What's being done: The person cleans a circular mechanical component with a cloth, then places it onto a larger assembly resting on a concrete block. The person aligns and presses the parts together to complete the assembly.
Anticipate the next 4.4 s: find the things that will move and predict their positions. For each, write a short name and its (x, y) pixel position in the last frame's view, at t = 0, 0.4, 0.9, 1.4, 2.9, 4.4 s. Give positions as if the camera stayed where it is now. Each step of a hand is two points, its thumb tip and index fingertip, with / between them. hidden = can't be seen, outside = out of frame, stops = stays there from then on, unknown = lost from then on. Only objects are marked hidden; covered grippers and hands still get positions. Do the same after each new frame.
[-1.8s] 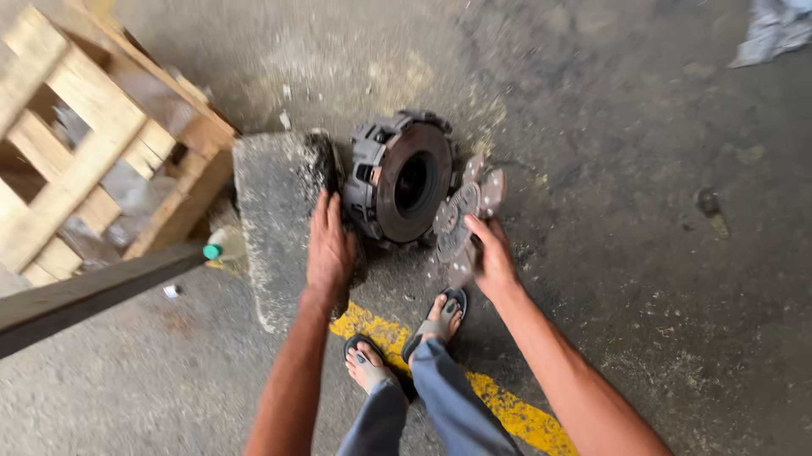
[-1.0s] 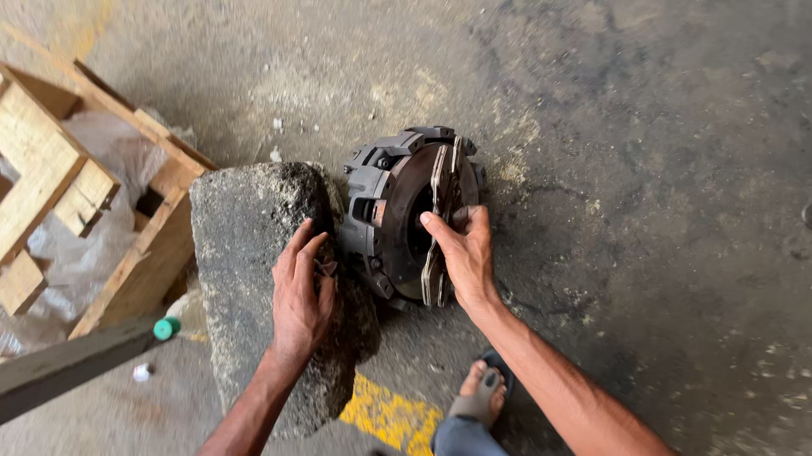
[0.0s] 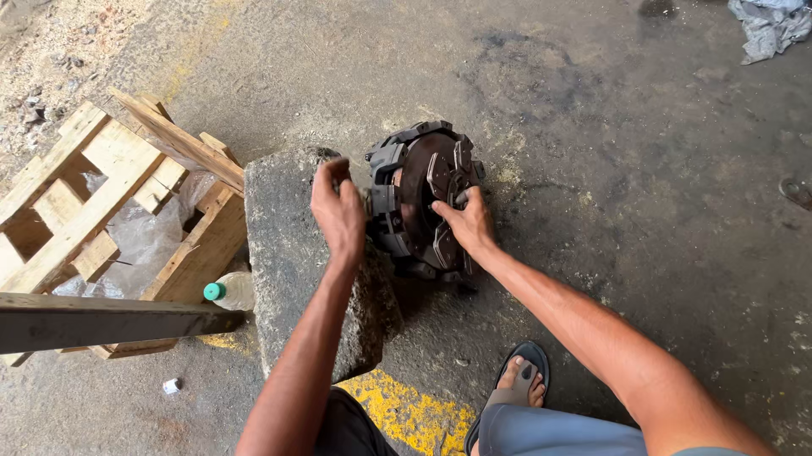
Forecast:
small dirty cloth rag: (363, 200) (382, 194) (391, 197) (397, 198) hidden hidden
left hand: (340, 184)/(344, 162) (359, 177)/(363, 157) (370, 177)/(376, 158) (385, 175)/(390, 162) (385, 176)/(395, 169) (394, 171)/(399, 163)
right hand: (435, 205)/(459, 199) (425, 209)/(450, 205) (446, 209)/(453, 199) (459, 210)/(464, 188) (461, 207)/(463, 182) (450, 199)/(462, 170)

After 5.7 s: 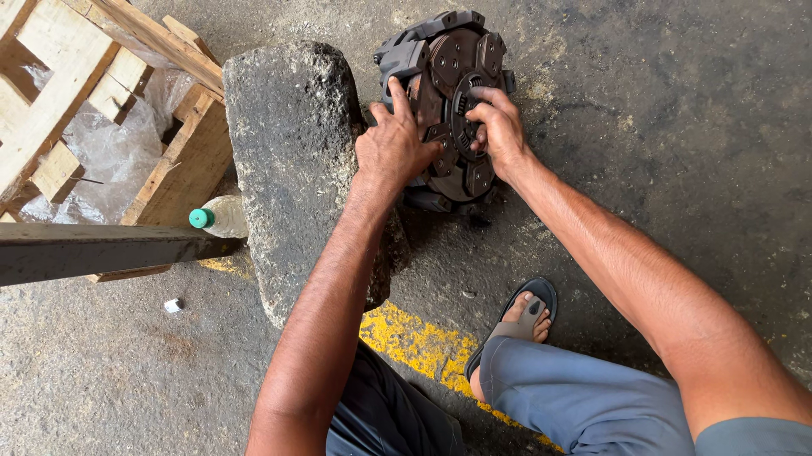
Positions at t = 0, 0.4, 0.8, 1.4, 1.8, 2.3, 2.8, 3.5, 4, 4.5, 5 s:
small dirty cloth rag: hidden hidden hidden hidden hidden hidden hidden (411, 98) (374, 90) (384, 102) (395, 104)
left hand: (441, 148)/(385, 77) (404, 105)/(387, 75) (387, 98)/(380, 81) (387, 101)/(378, 79) (388, 103)/(379, 82) (389, 105)/(379, 87) (387, 104)/(378, 77) (372, 58)/(379, 55) (362, 73)/(363, 69) (362, 69)/(367, 70) (377, 66)/(383, 71)
right hand: (473, 117)/(474, 92) (481, 115)/(478, 96) (481, 112)/(479, 97) (481, 119)/(484, 98) (482, 115)/(486, 95) (482, 112)/(490, 86) (484, 114)/(498, 90) (497, 58)/(459, 62) (455, 79)/(416, 78) (451, 103)/(427, 101) (455, 145)/(488, 101)

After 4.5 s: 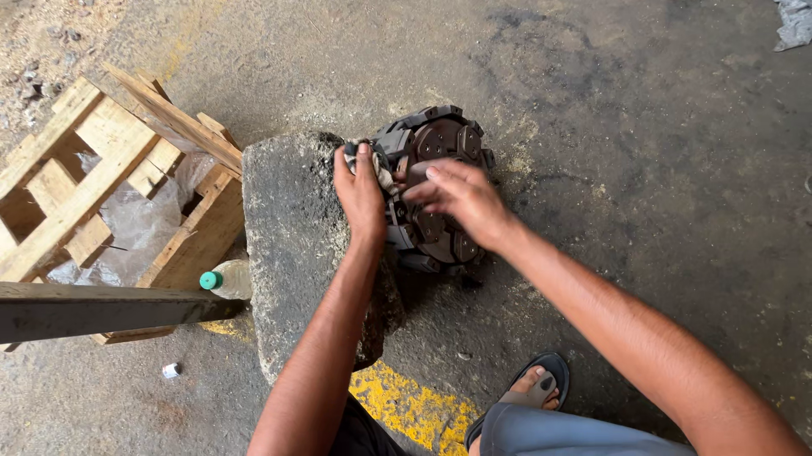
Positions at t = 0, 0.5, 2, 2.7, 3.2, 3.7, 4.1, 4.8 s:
clutch disc with brown friction pads: (447, 187) (449, 182) (461, 182) (482, 174) (490, 173) (495, 170) (493, 172) (482, 212)
small dirty cloth rag: (379, 171) (389, 172) (404, 183) (445, 229) hidden hidden hidden hidden
left hand: (361, 146)/(365, 146) (373, 143)/(379, 146) (395, 157)/(404, 161) (463, 189)/(451, 170) (478, 192)/(458, 182) (492, 205)/(472, 192) (488, 203)/(473, 201) (517, 254)/(505, 245)
right hand: (434, 170)/(416, 169) (444, 204)/(472, 167) (458, 176)/(473, 167) (506, 151)/(480, 154) (523, 154)/(498, 154) (510, 161)/(488, 166) (517, 168)/(520, 174) (469, 209)/(472, 186)

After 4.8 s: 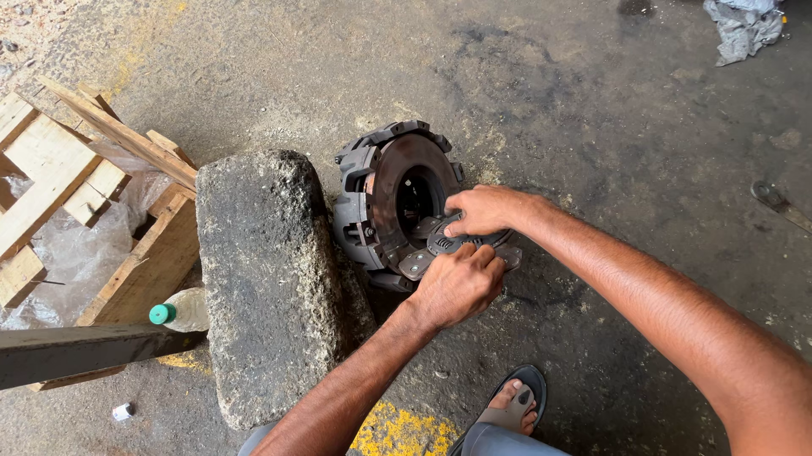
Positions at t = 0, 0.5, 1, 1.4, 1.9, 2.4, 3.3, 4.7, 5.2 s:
clutch disc with brown friction pads: (463, 238) (449, 247) (490, 239) (464, 208) (433, 206) stops
small dirty cloth rag: hidden hidden (409, 220) (395, 217) hidden hidden hidden (379, 210) (380, 210)
left hand: (499, 282)/(487, 273) (494, 277)/(491, 271) (404, 174)/(406, 179) (378, 174)/(384, 184) (378, 175)/(380, 181) (376, 172)/(380, 181) (372, 171)/(374, 176) (362, 178)/(374, 182) (364, 179)/(377, 182)
right hand: (450, 236)/(452, 212) (455, 230)/(457, 210) (497, 223)/(478, 222) (475, 196)/(476, 184) (443, 202)/(454, 184) (436, 210)/(448, 189) (437, 204)/(445, 186) (444, 214)/(452, 186) (444, 215)/(455, 184)

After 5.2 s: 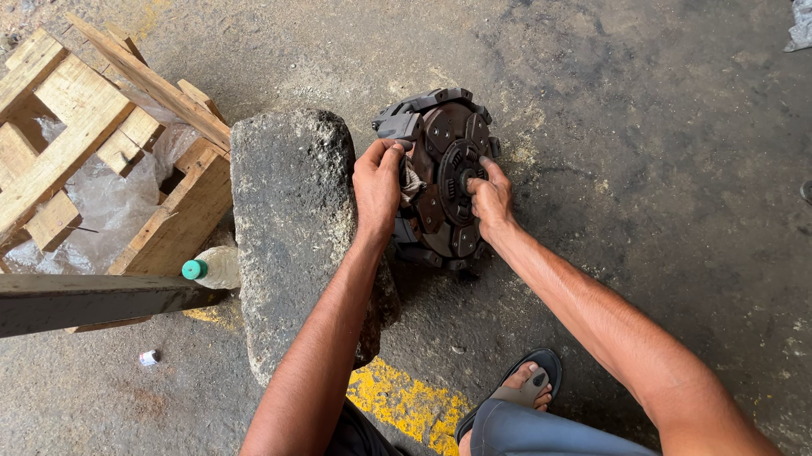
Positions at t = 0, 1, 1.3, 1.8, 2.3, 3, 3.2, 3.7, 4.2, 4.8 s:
small dirty cloth rag: (409, 181) (408, 183) (409, 185) (405, 183) hidden hidden hidden (443, 272) (439, 272) hidden
left hand: (394, 147)/(407, 152) (394, 147)/(406, 152) (395, 149)/(406, 152) (392, 147)/(402, 149) (398, 161)/(412, 152) (466, 246)/(466, 241) (466, 249)/(466, 241) (466, 247)/(467, 237) stops
right hand: (471, 190)/(484, 157) (472, 190)/(487, 157) (475, 187)/(489, 154) (491, 180)/(503, 152) (476, 194)/(476, 183) (475, 201)/(481, 198) (476, 201)/(482, 199) (472, 199)/(481, 195) (473, 219)/(481, 216) (472, 218)/(472, 218)

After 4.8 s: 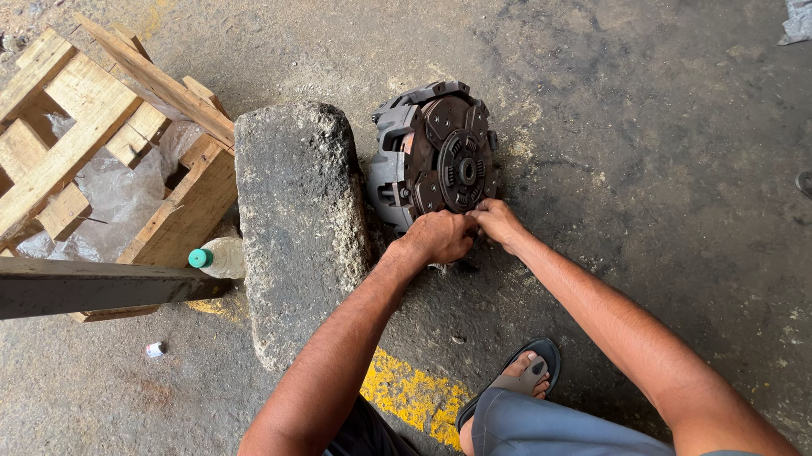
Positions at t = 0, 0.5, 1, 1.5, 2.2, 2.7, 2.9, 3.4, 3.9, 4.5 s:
small dirty cloth rag: hidden hidden hidden (439, 268) (434, 273) (435, 280) (434, 282) (434, 277) (432, 278) (449, 287)
left hand: (466, 242)/(468, 228) (467, 243)/(471, 228) (466, 242)/(470, 231) (465, 245)/(466, 239) (462, 247)/(462, 246) (466, 257)/(464, 258) (465, 258)/(454, 265) (465, 253)/(458, 249) (462, 255)/(460, 248) (480, 267)/(476, 263)
right hand: (472, 215)/(473, 215) (473, 215)/(474, 215) (474, 215)/(473, 217) (471, 213)/(472, 221) (471, 218)/(471, 224) (456, 210)/(454, 221) (452, 205)/(449, 215) (480, 185)/(484, 167) (460, 175)/(483, 153) (484, 165)/(489, 160)

